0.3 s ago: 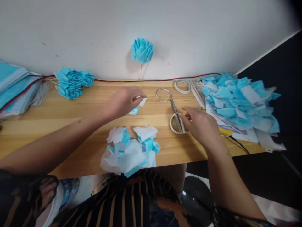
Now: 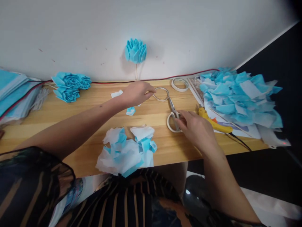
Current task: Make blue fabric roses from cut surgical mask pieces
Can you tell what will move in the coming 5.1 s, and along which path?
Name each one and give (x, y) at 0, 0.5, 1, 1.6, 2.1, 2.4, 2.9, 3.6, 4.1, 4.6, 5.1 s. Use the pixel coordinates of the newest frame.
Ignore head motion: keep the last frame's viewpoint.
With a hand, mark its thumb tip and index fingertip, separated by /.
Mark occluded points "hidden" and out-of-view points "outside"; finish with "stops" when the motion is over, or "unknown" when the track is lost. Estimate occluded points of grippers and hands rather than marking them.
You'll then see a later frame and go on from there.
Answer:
small folded blue fabric petal: (131, 112) (131, 112) (131, 112) (124, 109) (119, 101) (121, 101) (120, 103) (120, 103) (121, 101) stops
left hand: (151, 95)/(155, 96) (130, 101)/(132, 104) (121, 109)/(123, 111) (121, 109)/(119, 113) (119, 103)/(117, 110) (120, 106)/(118, 111) (121, 109)/(119, 111) (120, 109)/(118, 111) (119, 107)/(116, 111) (113, 101)/(112, 106) (120, 107)/(120, 108)
right hand: (177, 119)/(177, 114) (148, 107)/(145, 111) (135, 106)/(134, 108) (129, 103)/(127, 104) (123, 108)/(123, 111) (125, 107)/(123, 110) (125, 109)/(124, 111) (124, 109)/(122, 112) (126, 103)/(126, 106) (123, 105)/(129, 109) (122, 106)/(126, 111)

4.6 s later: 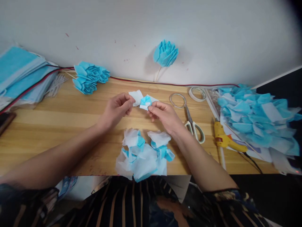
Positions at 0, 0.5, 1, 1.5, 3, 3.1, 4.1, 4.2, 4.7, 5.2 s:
small folded blue fabric petal: (146, 103) (144, 104) (143, 105) (143, 105) (145, 103) (142, 106) (140, 113) stops
left hand: (136, 102)/(133, 106) (141, 110)/(140, 110) (141, 110)/(140, 110) (140, 109)/(138, 110) (135, 99)/(136, 101) (138, 102)/(137, 108) (141, 110)/(134, 115) (141, 108)/(135, 115) (141, 113)/(137, 115) (139, 113)/(136, 115)
right hand: (147, 108)/(150, 113) (144, 109)/(147, 114) (143, 110)/(146, 115) (144, 110)/(146, 115) (146, 108)/(148, 113) (144, 110)/(146, 115) (143, 112)/(144, 116) (144, 112)/(145, 115) (143, 113)/(142, 116) (146, 111)/(141, 114)

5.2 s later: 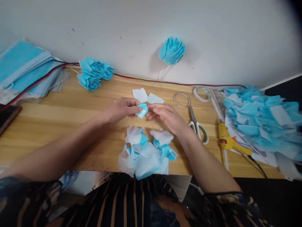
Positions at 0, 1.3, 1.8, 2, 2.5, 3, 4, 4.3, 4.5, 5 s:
left hand: (143, 110)/(140, 112) (140, 102)/(137, 106) (147, 108)/(141, 112) (147, 112)/(142, 113) (143, 108)/(140, 109) stops
right hand: (150, 109)/(145, 111) (150, 107)/(151, 106) (147, 111)/(147, 100) (147, 111)/(146, 101) (151, 108)/(150, 111) (148, 109)/(147, 113) stops

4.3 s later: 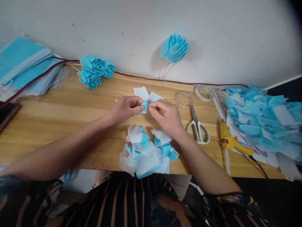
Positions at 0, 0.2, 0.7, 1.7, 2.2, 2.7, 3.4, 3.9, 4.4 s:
small folded blue fabric petal: (144, 107) (145, 107) (145, 107) (146, 107) (147, 109) (145, 106) (145, 108) (145, 107) (136, 91)
left hand: (145, 109)/(141, 110) (145, 109)/(141, 110) (145, 108)/(142, 110) (147, 109)/(142, 110) (147, 111)/(143, 112) (145, 107)/(142, 108) (147, 110)/(142, 111) (146, 110)/(142, 110) (134, 93)/(131, 96)
right hand: (150, 108)/(148, 113) (150, 108)/(148, 112) (149, 108)/(148, 112) (149, 109)/(148, 95) (149, 111)/(145, 98) (153, 107)/(151, 110) (150, 108)/(149, 112) (151, 108)/(149, 112) (151, 105)/(149, 108)

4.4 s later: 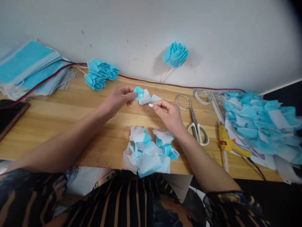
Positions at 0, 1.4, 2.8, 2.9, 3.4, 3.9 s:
small folded blue fabric petal: (139, 93) (139, 96) (158, 112) (161, 113) (162, 117) (162, 117)
white-handled scissors: (195, 125) (195, 125) (195, 125) (197, 126) (203, 129) (236, 155)
small white tape backing scrap: (151, 105) (150, 121) stops
left hand: (137, 95)/(134, 98) (139, 97)/(134, 100) (155, 110)/(151, 115) (158, 110)/(154, 115) (173, 101)/(172, 100) (183, 104)/(182, 105)
right hand: (153, 106)/(151, 109) (192, 126)/(187, 121) (200, 131)/(197, 125) (197, 131)/(197, 125) (201, 132)/(200, 125) (238, 162)/(217, 138)

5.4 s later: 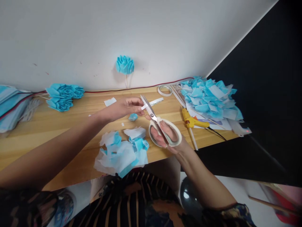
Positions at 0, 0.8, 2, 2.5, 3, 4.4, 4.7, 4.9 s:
small folded blue fabric petal: (133, 117) (133, 117) (133, 117) (133, 117) (129, 111) (120, 113) stops
white-handled scissors: (158, 124) (170, 119) (174, 123) stops
short white tape strip: (144, 107) (161, 105) (138, 99) (133, 97) (129, 95) (120, 92) (123, 91) (125, 90)
left hand: (147, 108)/(147, 111) (160, 103)/(157, 107) (127, 101)/(130, 103) (116, 108)/(119, 109) (115, 107)/(119, 108) (119, 117)/(118, 121) (120, 117)/(119, 120) (120, 115)/(120, 120)
right hand: (160, 120)/(146, 120) (172, 119)/(160, 116) (142, 99)/(142, 102) (139, 113)/(133, 106) (135, 108)/(129, 97) (126, 112)/(120, 92) (126, 112)/(123, 91) (127, 110)/(125, 91)

